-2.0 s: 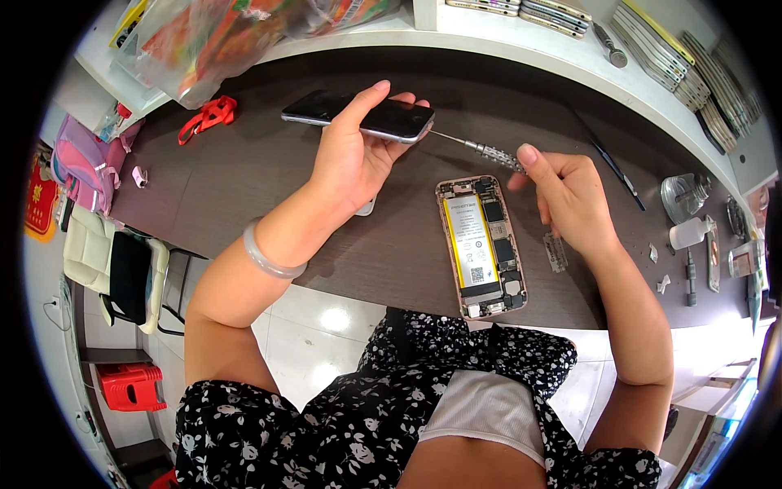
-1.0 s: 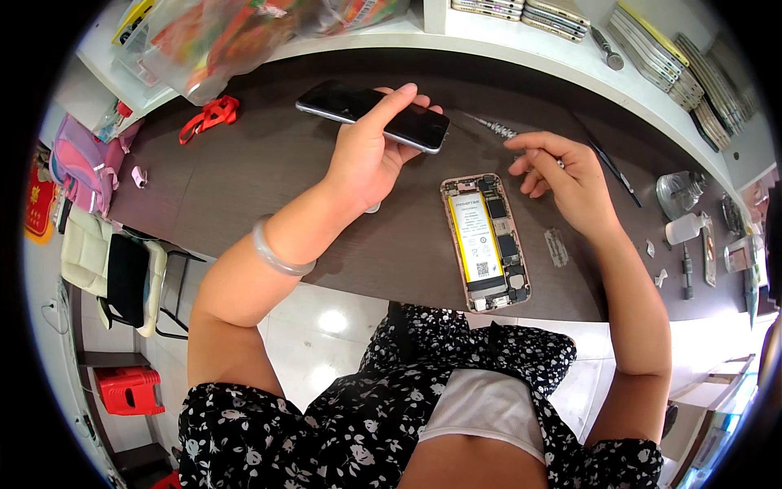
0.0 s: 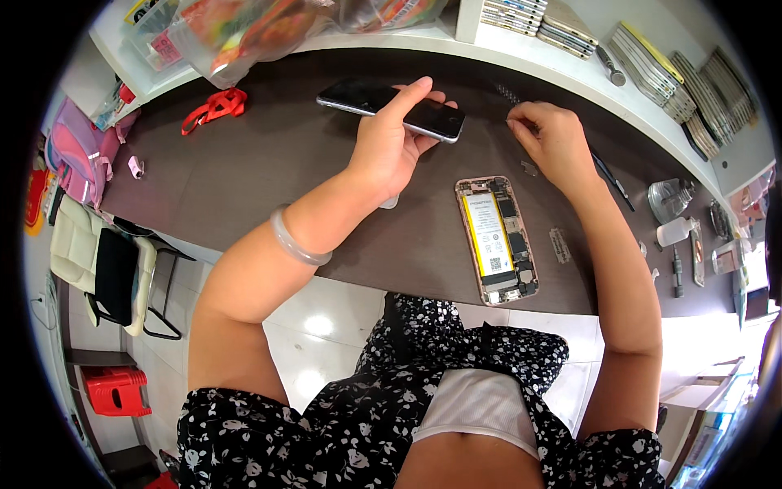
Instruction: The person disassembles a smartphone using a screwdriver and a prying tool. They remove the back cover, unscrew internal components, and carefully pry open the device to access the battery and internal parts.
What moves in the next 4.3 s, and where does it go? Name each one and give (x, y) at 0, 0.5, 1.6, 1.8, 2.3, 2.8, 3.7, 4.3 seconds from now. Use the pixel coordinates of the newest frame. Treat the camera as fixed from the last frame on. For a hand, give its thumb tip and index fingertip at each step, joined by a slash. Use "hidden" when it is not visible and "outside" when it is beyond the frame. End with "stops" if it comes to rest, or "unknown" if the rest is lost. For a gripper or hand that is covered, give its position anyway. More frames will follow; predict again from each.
black-screen smartphone with gray frame: (392, 109) (398, 112) (407, 111) (407, 110) (408, 108) (395, 110) (405, 112) (434, 128)
silver precision screwdriver: (517, 104) (520, 106) (514, 131) (516, 131) (524, 128) (544, 115) (700, 146) (641, 100)
left hand: (422, 79)/(425, 88) (427, 83)/(429, 93) (444, 93)/(433, 80) (438, 95)/(440, 78) (445, 100)/(435, 74) (396, 67)/(420, 84) (365, 60)/(439, 86) (407, 66)/(485, 115)
right hand: (516, 124)/(514, 121) (519, 122)/(518, 120) (485, 143)/(499, 131) (486, 145)/(499, 133) (488, 152)/(501, 135) (540, 135)/(540, 124) (678, 141)/(678, 124) (629, 105)/(647, 73)

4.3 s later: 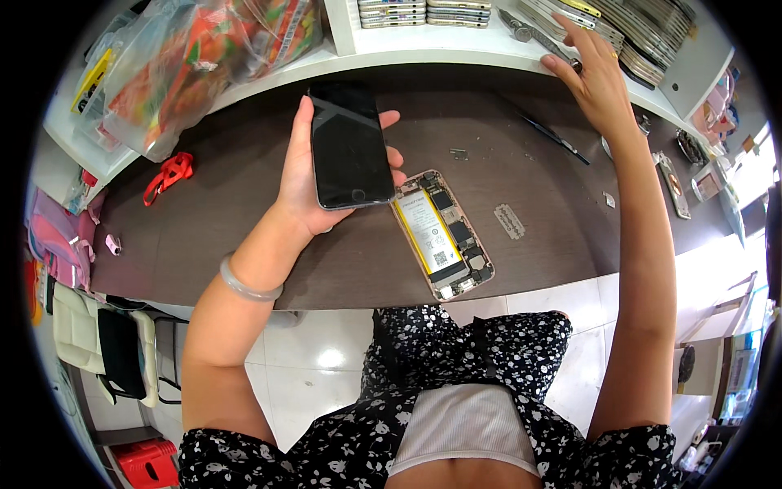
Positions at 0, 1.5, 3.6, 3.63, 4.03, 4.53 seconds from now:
thin metal razor blade: (510, 221) (461, 131) (462, 167) (462, 168) (454, 168) (441, 157)
left hand: (307, 95)/(398, 117) (385, 163)/(360, 99) (391, 172)/(365, 109) (391, 172)/(365, 109) (396, 179)/(373, 116) (397, 161)/(386, 116)
right hand: (545, 58)/(556, 19) (459, 130)/(460, 111) (462, 171)/(458, 152) (461, 171)/(459, 153) (451, 170)/(452, 154) (439, 158)/(436, 144)

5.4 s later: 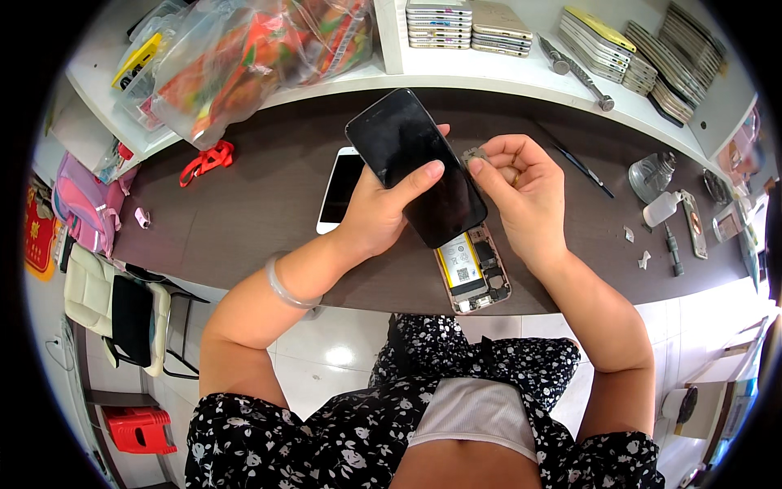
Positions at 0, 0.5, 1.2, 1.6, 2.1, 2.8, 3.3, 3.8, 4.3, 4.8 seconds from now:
black-screen smartphone with gray frame: (415, 166) (428, 177) (427, 182) (412, 182) (408, 179) (408, 179) (407, 179) (395, 171) (386, 171) (397, 162)
thin metal razor blade: (475, 159) (474, 151) (477, 165) (472, 183) (457, 234) (445, 245) (444, 248) (448, 235) (459, 226) (482, 216)
left hand: (438, 165)/(438, 132) (463, 194)/(450, 136) (444, 174)/(448, 135) (356, 118)/(423, 148) (382, 128)/(386, 119) (377, 122)/(391, 121) (374, 122)/(389, 120) (386, 145)/(366, 106) (411, 178)/(349, 102) (438, 206)/(351, 96)
right hand: (472, 167)/(477, 152) (473, 156)/(478, 146) (485, 154)/(480, 151) (470, 191)/(470, 171) (452, 240)/(456, 220) (451, 241)/(454, 228) (452, 242)/(458, 238) (456, 234)/(460, 226) (459, 225)/(463, 218) (476, 213)/(481, 202)

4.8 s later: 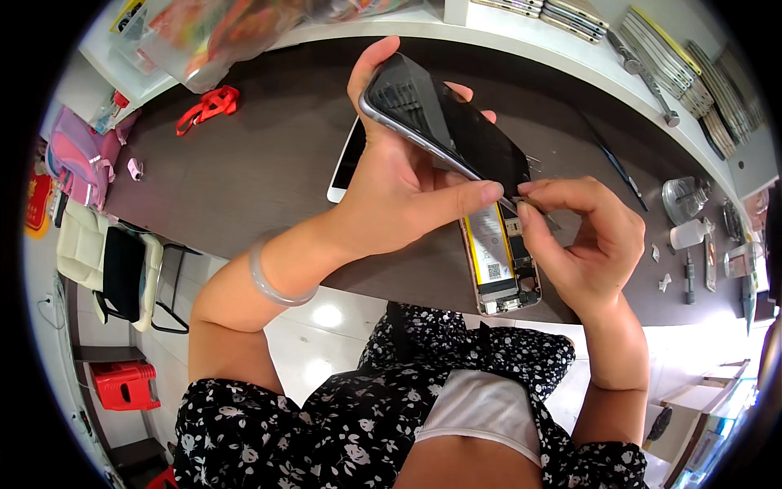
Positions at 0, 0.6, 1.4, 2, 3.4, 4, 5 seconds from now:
black-screen smartphone with gray frame: (447, 130) (450, 129) (462, 146) (468, 150) (465, 158) (471, 163) (475, 156)
thin metal razor blade: (535, 211) (536, 222) (543, 210) (539, 226) (547, 235) (532, 247) (529, 219)
left hand: (489, 191)/(398, 39) (494, 205)/(406, 37) (506, 228)/(428, 49) (509, 241)/(435, 64) (424, 105)/(477, 75) (450, 133)/(485, 78) (445, 122)/(473, 91)
right hand: (527, 206)/(539, 197) (527, 217)/(545, 208) (539, 214)/(558, 200) (534, 224)/(553, 215) (548, 234)/(561, 225) (529, 244)/(545, 238) (539, 236)/(542, 235)

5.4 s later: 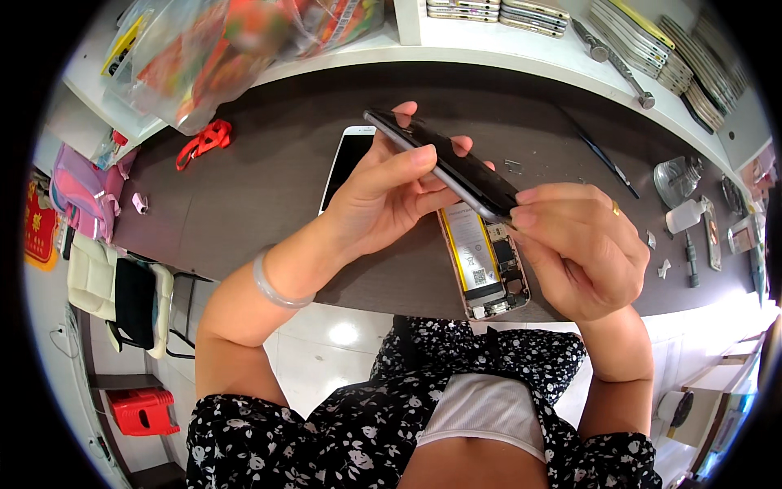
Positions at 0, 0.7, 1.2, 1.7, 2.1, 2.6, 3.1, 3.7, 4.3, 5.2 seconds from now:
black-screen smartphone with gray frame: (442, 166) (416, 143) (404, 145) (412, 147) (409, 145) (405, 143) (401, 145) (404, 145) (407, 154) (436, 161)
thin metal razor blade: (511, 222) (501, 203) (492, 198) (488, 194) (520, 189) (514, 196) (548, 201) (522, 213) (545, 195) (563, 150)
left hand: (417, 143)/(436, 101) (439, 167)/(361, 76) (447, 184)/(336, 81) (452, 181)/(353, 86) (450, 187)/(339, 78) (447, 186)/(337, 73) (437, 198)/(331, 60) (444, 205)/(317, 62) (449, 198)/(330, 63) (376, 121)/(416, 89)
right hand: (518, 225)/(524, 215) (516, 225)/(517, 207) (503, 217)/(505, 207) (505, 208)/(506, 194) (522, 197)/(535, 182) (522, 200)/(525, 189) (546, 208)/(556, 193) (527, 220)/(535, 205) (540, 202)/(561, 193) (563, 165)/(568, 147)

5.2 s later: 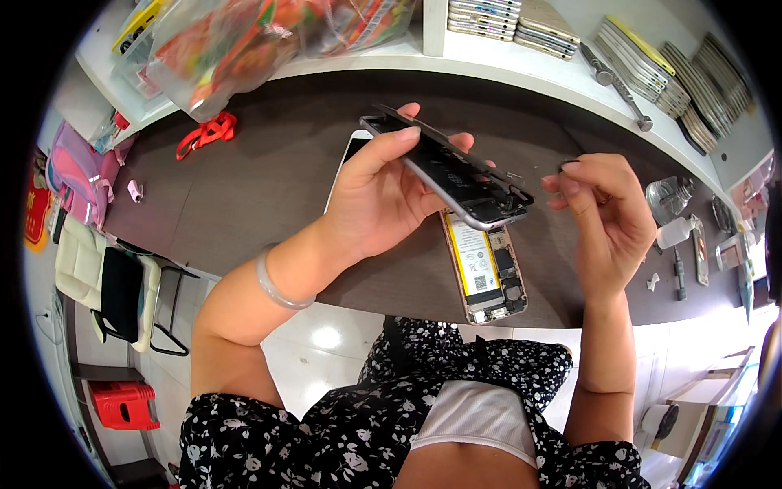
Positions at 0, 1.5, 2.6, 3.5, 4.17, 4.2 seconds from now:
black-screen smartphone with gray frame: (448, 170) (451, 182) (441, 167) (420, 155) stops
thin metal razor blade: (568, 166) (536, 235) (512, 241) (492, 197) (507, 193) (507, 193)
left hand: (394, 126)/(433, 99) (395, 129)/(449, 97) (419, 135)/(418, 80) (427, 146)/(374, 101) (439, 146)/(379, 99) (437, 145)/(380, 98)
right hand: (567, 180)/(573, 164) (527, 251)/(541, 241) (523, 255)/(527, 241) (505, 229)/(503, 208) (521, 202)/(520, 190) (520, 202)/(521, 190)

